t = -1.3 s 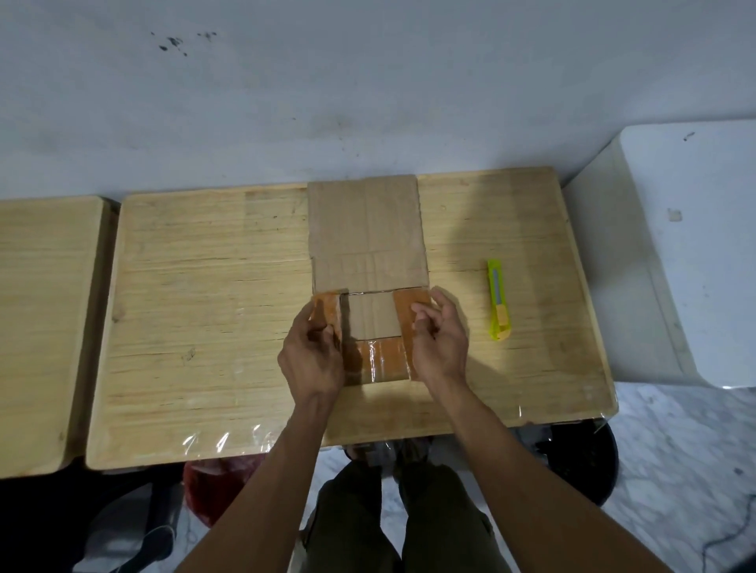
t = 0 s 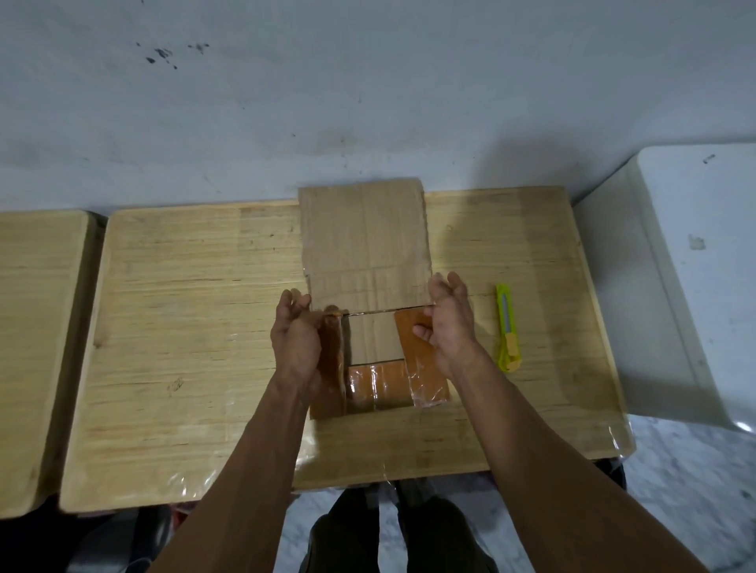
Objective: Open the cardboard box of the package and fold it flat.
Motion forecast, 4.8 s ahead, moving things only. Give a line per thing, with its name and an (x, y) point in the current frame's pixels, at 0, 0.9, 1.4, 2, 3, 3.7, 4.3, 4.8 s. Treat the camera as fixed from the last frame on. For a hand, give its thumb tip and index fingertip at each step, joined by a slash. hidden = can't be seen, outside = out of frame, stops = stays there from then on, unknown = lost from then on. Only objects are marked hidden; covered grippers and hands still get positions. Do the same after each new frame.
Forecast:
brown taped cardboard box: (372, 313) (378, 355) (376, 360) (382, 383) (376, 384) (375, 372) (377, 377) (381, 380)
left hand: (319, 315)/(294, 291) (319, 325)/(333, 308) (326, 330)/(332, 309) (342, 327)/(332, 314) (357, 361)/(339, 326) (356, 354)/(337, 319) (359, 355)/(335, 320) (368, 350)/(339, 318)
right hand: (433, 277)/(448, 270) (426, 304)/(432, 277) (422, 313)/(420, 282) (415, 329)/(408, 315) (396, 355)/(412, 315) (392, 352)/(414, 313) (395, 352)/(418, 318) (407, 359)/(433, 326)

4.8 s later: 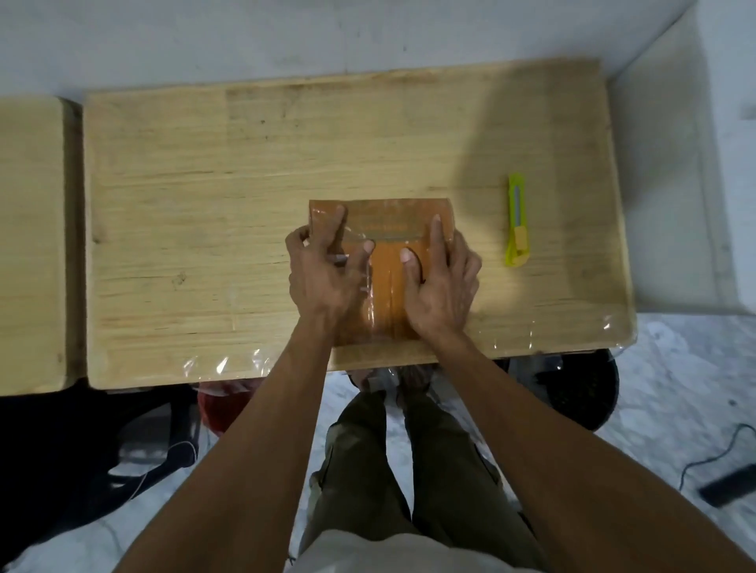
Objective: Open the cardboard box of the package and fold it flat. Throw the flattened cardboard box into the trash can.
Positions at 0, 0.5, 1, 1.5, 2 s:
brown taped cardboard box: (383, 272) (449, 317) (564, 488) (632, 517) (624, 432)
left hand: (369, 240)/(338, 208) (457, 302)/(417, 214) (571, 488)/(585, 418) (651, 510)/(650, 444) (631, 423)/(623, 385)
right hand: (410, 250)/(438, 217) (503, 275)/(563, 233) (646, 515)/(702, 515) (693, 545)/(724, 543) (662, 450)/(671, 446)

